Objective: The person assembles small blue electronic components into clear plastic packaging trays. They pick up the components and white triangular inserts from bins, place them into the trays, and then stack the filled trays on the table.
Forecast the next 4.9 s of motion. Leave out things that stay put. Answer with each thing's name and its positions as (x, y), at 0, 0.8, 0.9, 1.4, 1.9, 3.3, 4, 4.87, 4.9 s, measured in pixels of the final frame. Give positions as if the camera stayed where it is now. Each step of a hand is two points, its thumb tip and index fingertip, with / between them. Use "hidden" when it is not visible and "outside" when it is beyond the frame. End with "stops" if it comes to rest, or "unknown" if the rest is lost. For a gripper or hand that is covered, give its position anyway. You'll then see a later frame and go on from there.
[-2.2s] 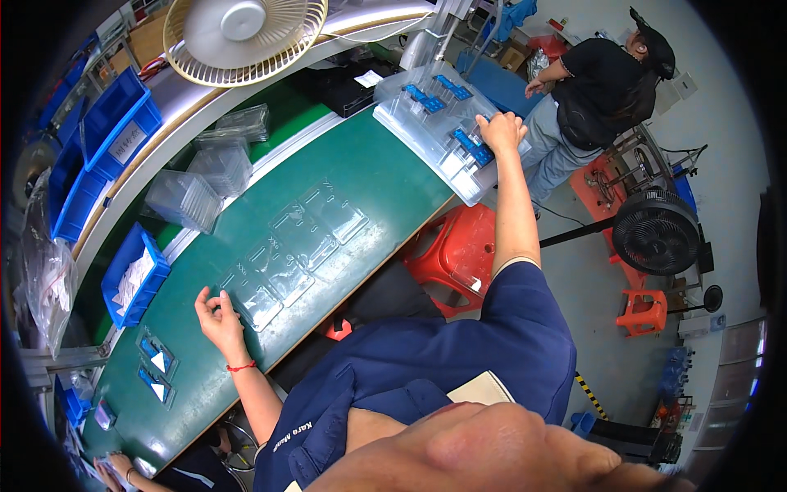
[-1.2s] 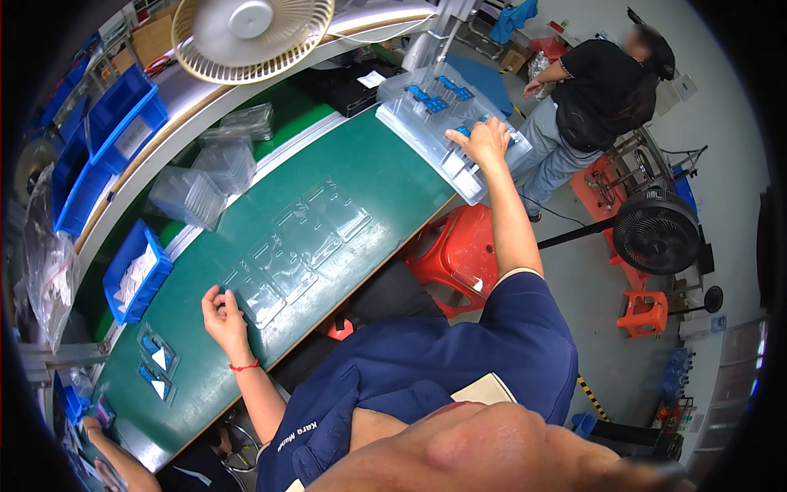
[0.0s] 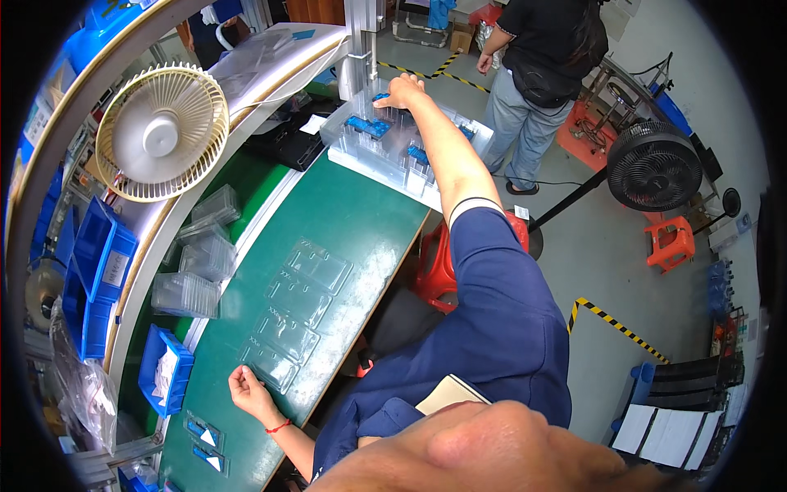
blue L-shaped battery: hidden hidden hidden hidden (268, 327) (211, 447) stops
blue L-shaped battery: hidden hidden hidden hidden (287, 301) (279, 333) (238, 407) stops
blue L-shaped battery: hidden hidden hidden hidden (291, 296) (271, 380) (294, 298) (249, 377) (249, 377)
blue L-shaped battery: hidden hidden hidden hidden (295, 291) (273, 385) (274, 367) (318, 270) (317, 272)
left hand: (243, 367)/(244, 367) (244, 366)/(247, 368) (244, 366)/(247, 367) (248, 366)/(248, 366) (312, 340)/(277, 313) (281, 379)/(269, 358) (290, 360)/(275, 346) (309, 335)/(279, 324) (309, 335)/(279, 325)
right hand: (375, 108)/(393, 91) (344, 129)/(366, 110) (344, 130)/(367, 113) (345, 132)/(364, 111) (273, 279)/(279, 273) (276, 314)/(267, 303) (298, 282)/(285, 266) (321, 268)/(308, 247) (320, 271)/(307, 253)

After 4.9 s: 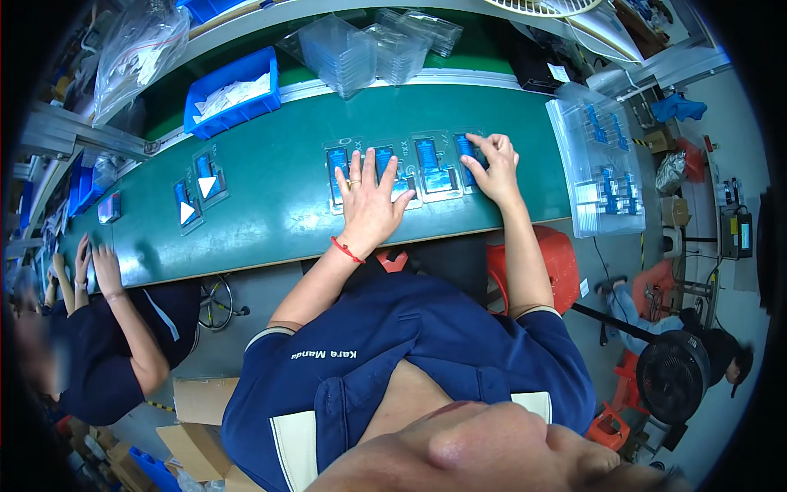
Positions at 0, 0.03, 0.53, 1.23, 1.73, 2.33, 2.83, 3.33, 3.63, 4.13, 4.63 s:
clear plastic packaging tray: (343, 176) (343, 176) (343, 176) (343, 176) (343, 176) (343, 176) (343, 176) (343, 176) (343, 176) (343, 176) (244, 187)
clear plastic packaging tray: (390, 175) (390, 175) (390, 175) (390, 175) (390, 175) (390, 175) (390, 175) (390, 175) (390, 175) (390, 175) (285, 181)
clear plastic packaging tray: (435, 167) (435, 167) (435, 167) (435, 167) (435, 167) (435, 167) (435, 167) (435, 167) (435, 167) (435, 167) (321, 177)
clear plastic packaging tray: (473, 161) (473, 161) (473, 161) (473, 161) (473, 161) (473, 161) (473, 161) (473, 161) (473, 161) (473, 161) (362, 166)
blue L-shaped battery: (339, 172) (339, 172) (339, 172) (339, 172) (339, 172) (339, 172) (339, 172) (339, 172) (339, 172) (339, 172) (240, 184)
blue L-shaped battery: (386, 170) (386, 170) (386, 170) (386, 170) (386, 170) (386, 170) (386, 170) (386, 170) (386, 170) (386, 170) (277, 178)
blue L-shaped battery: (432, 166) (432, 166) (432, 166) (432, 166) (432, 166) (432, 166) (432, 166) (432, 166) (432, 166) (432, 166) (319, 175)
blue L-shaped battery: (470, 159) (467, 159) (385, 156) (385, 156) (385, 156) (385, 156) (385, 156) (385, 156) (385, 156) (385, 156) (358, 162)
white triangular insert: hidden hidden hidden hidden (228, 67) (253, 169) (251, 188) (253, 187) (253, 187) (253, 187) (240, 190)
white triangular insert: hidden hidden hidden hidden (225, 68) (243, 175) (237, 201) (291, 184) stops
white triangular insert: hidden hidden hidden hidden (229, 67) (253, 170) (245, 197) (280, 185) (335, 164) (344, 170) (322, 177)
white triangular insert: hidden hidden hidden hidden (229, 67) (249, 173) (241, 201) (267, 198) (283, 189) (382, 165) (359, 173)
left hand: (406, 192)/(393, 159) (405, 193)/(391, 160) (329, 189)/(314, 160) (271, 88)/(266, 73) (222, 62)/(223, 61) (248, 169)/(243, 161) (244, 197)/(236, 187) (276, 191)/(269, 171) (292, 186)/(278, 160) (332, 184)/(309, 154) (308, 190)/(280, 167)
right hand: (466, 159)/(474, 135) (462, 160)/(469, 138) (381, 169)/(398, 132) (382, 166)/(395, 134) (383, 165)/(395, 135) (271, 161)/(266, 151) (261, 175)/(256, 172) (307, 166)/(304, 159) (345, 168)/(344, 160) (388, 160)/(384, 149) (348, 217)/(336, 170)

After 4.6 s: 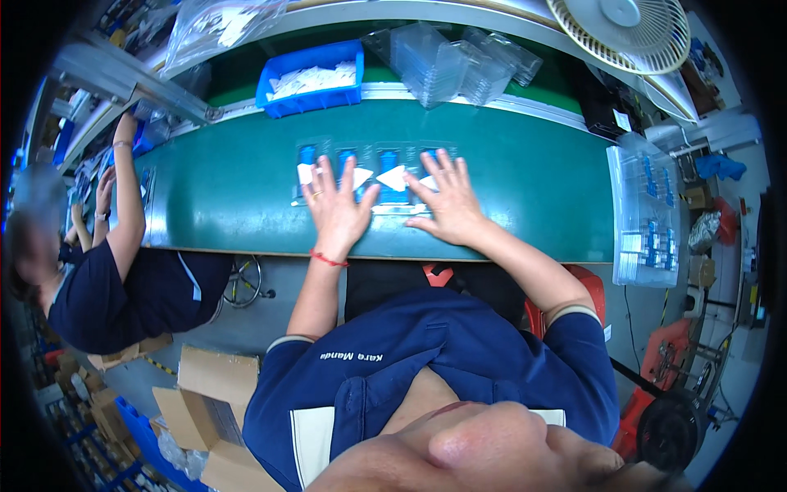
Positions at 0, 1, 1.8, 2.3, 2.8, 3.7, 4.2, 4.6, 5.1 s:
clear plastic packaging tray: (310, 172) (178, 188) stops
clear plastic packaging tray: (353, 175) (198, 182) stops
clear plastic packaging tray: (392, 178) (220, 175) stops
clear plastic packaging tray: (434, 176) (248, 173) stops
blue L-shaped battery: (307, 169) (177, 187) stops
blue L-shaped battery: (348, 171) (197, 180) stops
blue L-shaped battery: (390, 176) (219, 173) stops
blue L-shaped battery: (430, 171) (246, 172) stops
white triangular insert: (305, 175) (176, 192) stops
white triangular insert: (360, 178) (198, 182) stops
white triangular insert: (392, 178) (219, 173) stops
white triangular insert: (429, 182) (246, 176) stops
large clear plastic carrier tray: (649, 210) (655, 216) (616, 342) (578, 328) (580, 328) (590, 317) (600, 306) stops
small stack of clear plastic trays: hidden hidden hidden hidden hidden (521, 64) (528, 82) (532, 110) (558, 111)
left hand: (373, 189)/(349, 160) (314, 146)/(314, 125) (412, 166)/(420, 151) unknown
right hand: (409, 223)/(406, 175) (632, 219)/(641, 214) (613, 313)/(618, 320) (562, 294)/(569, 299) (561, 293)/(570, 299) (511, 73)/(522, 42) (530, 94)/(553, 80) (530, 133)/(550, 113) (546, 129)/(574, 117)

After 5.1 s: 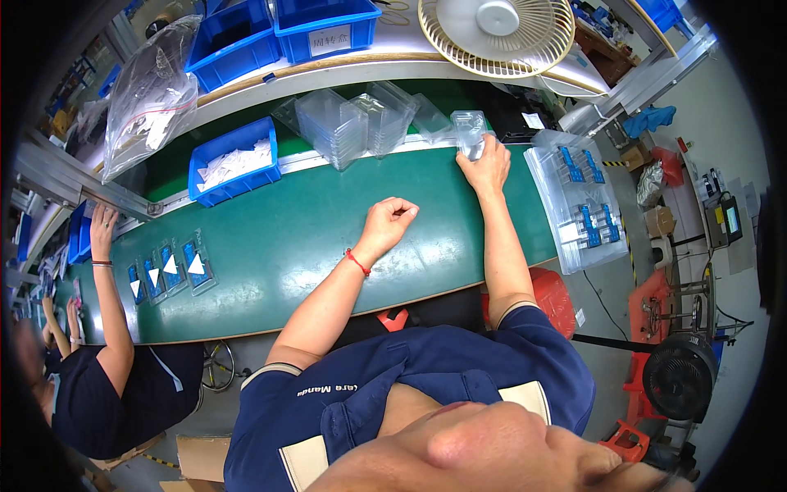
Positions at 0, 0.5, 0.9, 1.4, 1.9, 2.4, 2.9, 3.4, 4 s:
clear plastic packaging tray: hidden (475, 126) (404, 192) (400, 193) (419, 195) (457, 218) stops
clear plastic packaging tray: hidden (475, 126) (405, 191) (403, 192) (416, 194) (519, 196) (527, 204) stops
left hand: (414, 211)/(414, 211) (412, 208)/(412, 208) (396, 194)/(397, 184) (391, 191)/(394, 181) (407, 212)/(406, 217) (429, 226)/(427, 229) (421, 227)/(420, 224) stops
right hand: (462, 155)/(486, 135) (467, 149)/(491, 131) (406, 221)/(407, 186) (399, 228)/(401, 192) (412, 228)/(418, 195) (493, 196)/(516, 181) (461, 151)/(488, 134) (472, 150)/(496, 130) (476, 154)/(494, 127)

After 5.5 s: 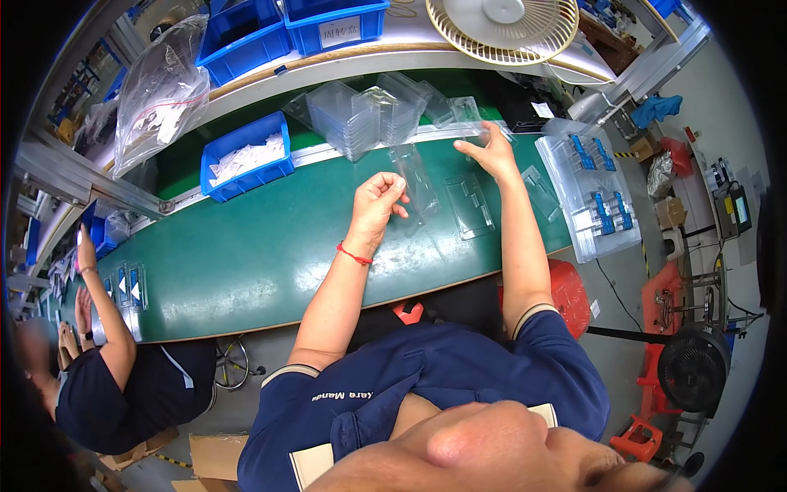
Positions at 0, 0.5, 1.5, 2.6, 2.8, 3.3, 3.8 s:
small stack of clear plastic trays: (469, 123) (487, 136) stops
clear plastic packaging tray: (541, 194) (541, 194) (541, 194) (541, 194) (534, 191) (489, 203) (489, 203)
clear plastic packaging tray: (414, 180) (416, 189) (405, 193) (345, 233) (355, 227) stops
clear plastic packaging tray: (414, 180) (416, 189) (408, 193) (423, 212) stops
left hand: (401, 180)/(403, 183) (396, 182)/(398, 179) (393, 182)/(398, 172) (318, 224)/(320, 231) (329, 221)/(325, 219) (324, 223)/(318, 216) (321, 220)/(318, 216)
right hand: (456, 143)/(485, 122) (403, 196)/(416, 145) (401, 198)/(414, 150) (464, 186)/(487, 156) (522, 198)/(535, 184) (527, 198)/(545, 180) (611, 192)/(625, 200)

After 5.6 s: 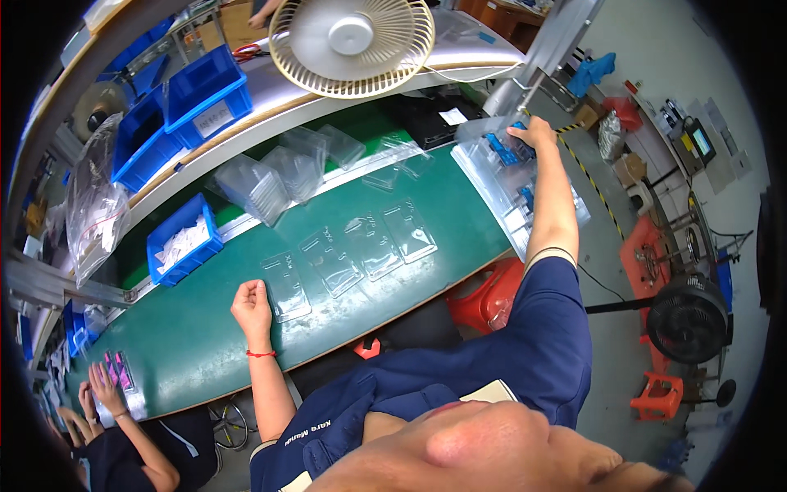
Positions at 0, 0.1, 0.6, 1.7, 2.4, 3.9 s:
blue L-shaped battery: hidden hidden (494, 140) (307, 277) (275, 290) (275, 290)
blue L-shaped battery: (518, 129) (521, 126) (491, 137) (280, 329) (315, 285) (321, 271)
blue L-shaped battery: (518, 129) (521, 126) (492, 137) (280, 331) (295, 314) (361, 259)
blue L-shaped battery: (518, 129) (521, 126) (491, 137) (277, 334) (291, 317) (372, 239)
left hand: (260, 282)/(261, 284) (260, 281)/(260, 283) (264, 281)/(264, 284) (297, 340)/(285, 309) (316, 323)/(294, 293) (364, 295)/(337, 256)
right hand: (509, 132)/(533, 127) (510, 130)/(534, 121) (483, 143)/(508, 139) (290, 264)/(291, 252) (306, 280)/(296, 260) (368, 250)/(373, 244)

